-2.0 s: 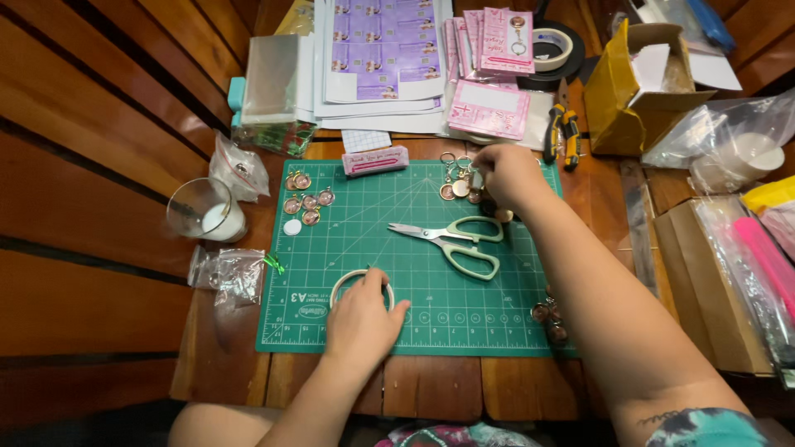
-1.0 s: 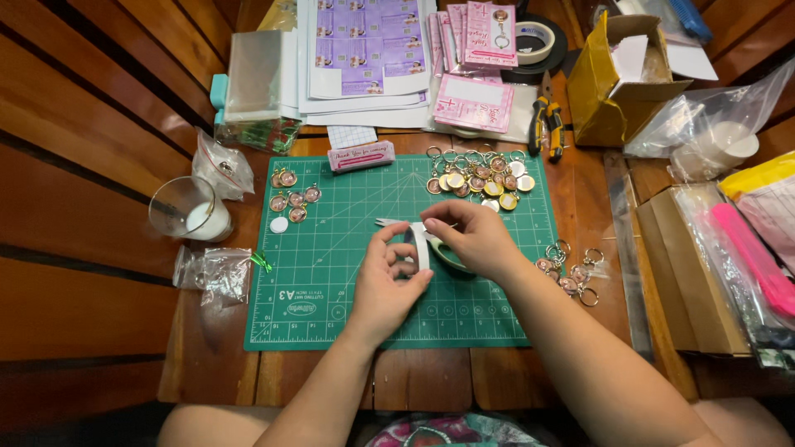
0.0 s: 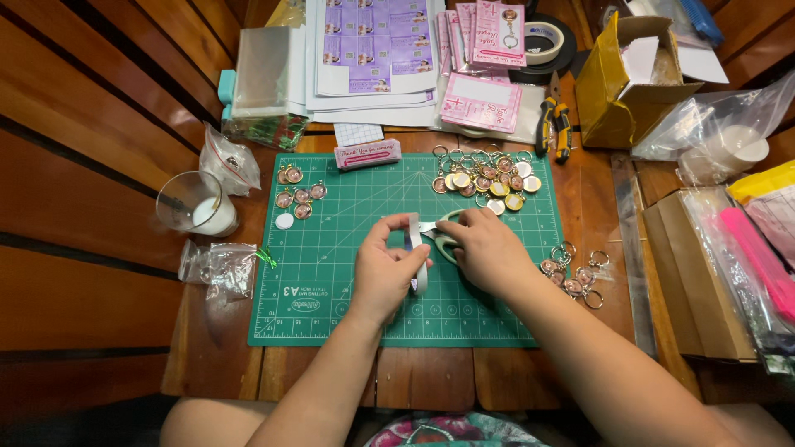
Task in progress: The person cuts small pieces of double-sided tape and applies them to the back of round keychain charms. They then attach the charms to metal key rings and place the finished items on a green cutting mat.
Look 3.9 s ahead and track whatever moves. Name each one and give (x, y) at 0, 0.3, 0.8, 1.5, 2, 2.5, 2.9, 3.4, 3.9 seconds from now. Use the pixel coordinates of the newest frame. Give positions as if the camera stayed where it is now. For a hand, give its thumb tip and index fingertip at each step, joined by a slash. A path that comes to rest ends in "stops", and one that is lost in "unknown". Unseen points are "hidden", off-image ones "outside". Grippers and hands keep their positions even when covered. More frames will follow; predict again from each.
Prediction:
roll of white double-sided tape: (417, 263) (416, 266) (418, 270) (418, 272) (409, 283) (318, 291) (331, 289) stops
scissors with pale green handles: (441, 236) (447, 240) (513, 230) (486, 235) (481, 236) (432, 232) stops
small piece of double-sided tape: hidden hidden hidden hidden (413, 222) (359, 221) (420, 225) (516, 211) (617, 213)
left hand: (426, 249)/(412, 219) (425, 247)/(412, 216) (428, 249)/(418, 217) (429, 251)/(422, 218) (420, 257)/(411, 216) (361, 279)/(360, 225) (417, 261)/(413, 222) (511, 264)/(496, 217) (552, 305)/(566, 289)
right hand: (459, 251)/(444, 228) (471, 256)/(444, 224) (506, 271)/(498, 211) (486, 273)/(476, 224) (481, 274)/(473, 226) (439, 251)/(431, 221) (429, 229)/(424, 213) (520, 210)/(525, 209) (623, 228)/(631, 218)

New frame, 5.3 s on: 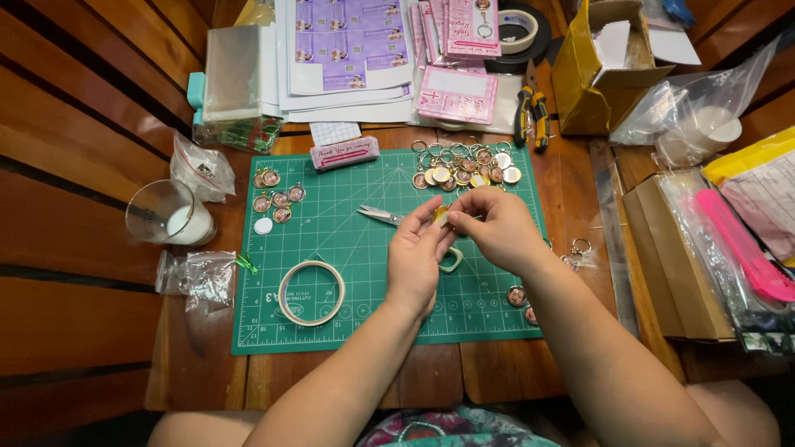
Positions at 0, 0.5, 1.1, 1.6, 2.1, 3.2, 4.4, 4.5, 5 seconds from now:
roll of white double-sided tape: (312, 293) (312, 293) (312, 293) (312, 293) (312, 293) (347, 263) (385, 263) stops
scissors with pale green handles: (407, 226) (407, 226) (407, 226) (407, 226) (407, 226) (407, 226) (407, 226) (410, 229) (425, 229)
round gold photo keychain: (440, 216) (437, 215) (433, 218) (434, 222) (421, 221) hidden hidden hidden hidden
left hand: (437, 225)/(440, 196) (434, 226)/(436, 201) (432, 218)/(430, 205) (431, 219)/(428, 209) (421, 233)/(404, 193) (354, 282)/(323, 230) (388, 257)/(385, 221) (385, 259)/(384, 226) (388, 248)/(388, 225)
right hand: (452, 215)/(453, 214) (450, 212)/(448, 216) (467, 202)/(457, 186) (449, 212)/(444, 202) (427, 218)/(426, 202) (429, 189)/(425, 176) (416, 221)/(405, 195) (429, 241)/(414, 217) (446, 250)/(419, 215)

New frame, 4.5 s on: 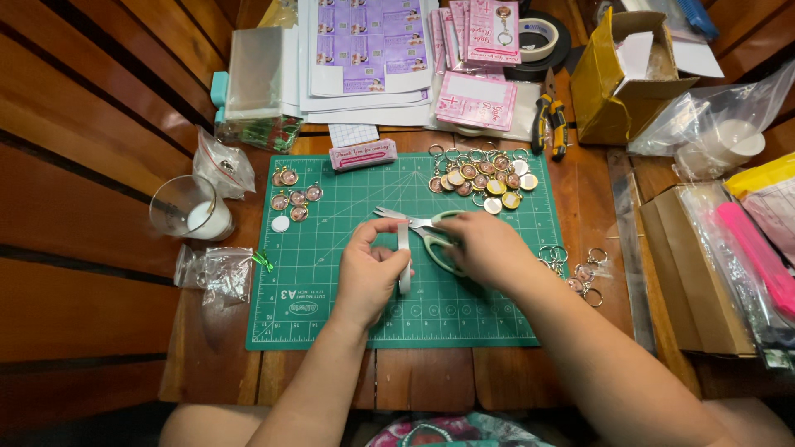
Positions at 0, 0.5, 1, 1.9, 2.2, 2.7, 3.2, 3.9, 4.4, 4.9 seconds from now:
roll of white double-sided tape: (402, 266) (405, 269) (405, 269) (407, 270) (391, 275) (332, 263) (340, 262) stops
scissors with pale green handles: (429, 231) (443, 232) (487, 239) (473, 236) (467, 234) (444, 242) stops
round silver photo keychain: hidden hidden hidden hidden hidden hidden hidden (559, 269) (531, 246) (496, 233)
small piece of double-sided tape: hidden hidden hidden hidden (390, 221) (371, 224) (438, 224) (613, 194) (586, 238) (501, 235)
left hand: (403, 259)/(404, 228) (406, 249)/(408, 227) (413, 246)/(410, 223) (409, 249)/(409, 224) (397, 253)/(393, 214) (366, 264)/(371, 225) (438, 258)/(437, 225) (542, 276)/(561, 267) (531, 247)/(541, 235) (489, 238)/(495, 217)
right hand: (446, 244)/(433, 219) (464, 253)/(438, 218) (487, 281)/(479, 219) (474, 269)/(470, 229) (467, 270)/(466, 225) (445, 259)/(439, 232) (441, 229)/(441, 215) (619, 204)/(625, 196) (590, 235)/(596, 229) (512, 231)/(509, 229)

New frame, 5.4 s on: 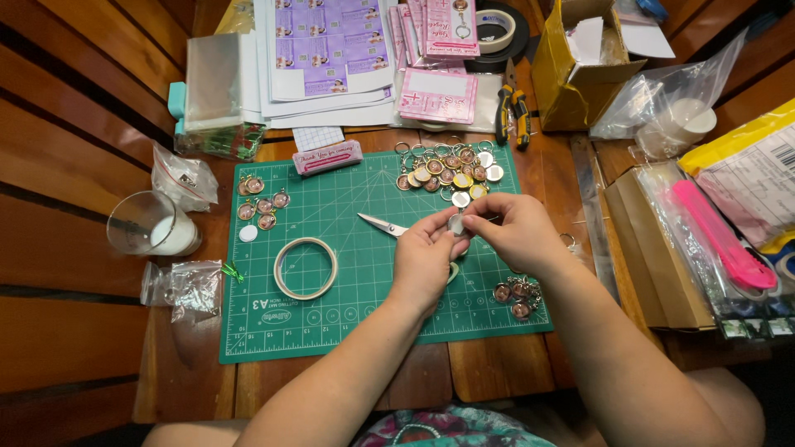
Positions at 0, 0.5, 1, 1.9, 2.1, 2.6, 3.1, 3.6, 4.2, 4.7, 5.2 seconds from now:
round silver photo keychain: (456, 225) (454, 223) (455, 225) (455, 233) (456, 237) (453, 234) (452, 235) (453, 236) (458, 234) (458, 241) (440, 224)
left hand: (453, 233)/(456, 208) (455, 226)/(453, 210) (453, 232)/(453, 208) (469, 241)/(456, 214) (470, 246)/(457, 219) (464, 244)/(451, 217) (462, 246)/(451, 217) (457, 244)/(453, 216) (461, 242)/(457, 220) (455, 232)/(452, 224) (444, 236)/(436, 209)
right hand: (467, 220)/(463, 220) (466, 219)/(460, 219) (466, 220)/(462, 221) (469, 224)/(462, 226) (469, 225)/(463, 229) (465, 225)/(460, 228) (462, 228)/(457, 231) (463, 237)/(459, 229) (459, 234)/(459, 211) (460, 228)/(453, 220) (440, 224)/(439, 208)

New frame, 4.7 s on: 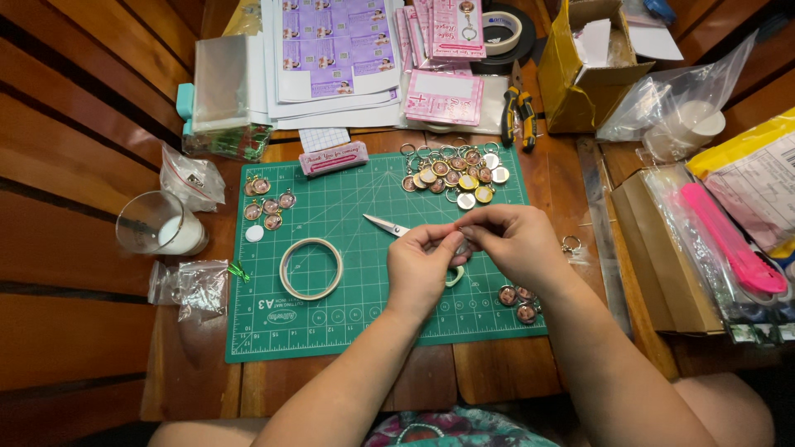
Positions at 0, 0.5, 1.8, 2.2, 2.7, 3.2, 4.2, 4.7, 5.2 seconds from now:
roll of white double-sided tape: (311, 268) (311, 268) (350, 238) (379, 249) (379, 284) (381, 276) (390, 282) (388, 283) (364, 278)
scissors with pale green handles: (409, 235) (409, 235) (409, 235) (409, 235) (409, 235) (415, 244) (456, 248) (452, 247) (457, 233)
round silver photo keychain: (462, 242) (445, 226) hidden hidden hidden hidden hidden hidden hidden
left hand: (460, 234)/(457, 226) (448, 238)/(441, 211) (362, 262)/(328, 210) (386, 270)/(353, 214) (385, 261)/(378, 242) (386, 267)/(382, 241) (391, 268)/(389, 235) (390, 267)/(390, 237) (369, 274)/(370, 227)
right hand: (465, 230)/(458, 221) (445, 226)/(444, 209) (444, 193)/(432, 170) (391, 244)/(379, 228) (388, 251)/(387, 248) (433, 252)/(421, 223) (464, 289)/(447, 231) (459, 283)/(444, 238) (454, 276)/(444, 226)

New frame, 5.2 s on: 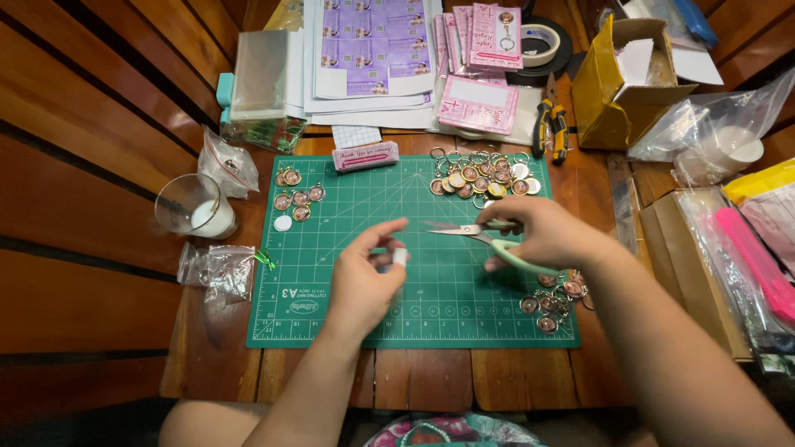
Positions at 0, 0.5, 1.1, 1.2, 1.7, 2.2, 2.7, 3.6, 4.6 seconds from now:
roll of white double-sided tape: (394, 273) (346, 267) (357, 269) stops
scissors with pale green handles: (488, 236) (452, 247) stops
round gold photo keychain: hidden hidden hidden hidden hidden hidden (540, 273) (498, 236) (483, 230)
small piece of double-sided tape: (405, 225) (395, 227) (511, 220) (536, 218) (608, 230) (616, 237) (571, 236) (510, 238) (483, 232)
left hand: (399, 269)/(403, 224) (393, 264)/(396, 230) (496, 251)/(506, 219) (516, 251)/(514, 213) (551, 283)/(554, 285) (555, 273)/(556, 267) (539, 274)/(530, 260) (492, 233)/(496, 226) (477, 229)/(481, 213)
right hand: (482, 278)/(475, 229) (459, 260)/(450, 235) (512, 223)/(516, 222) (540, 215)/(545, 214) (614, 272)/(614, 234) (617, 268)/(624, 241) (576, 257)/(582, 238) (518, 232)/(518, 230) (494, 224)/(495, 228)

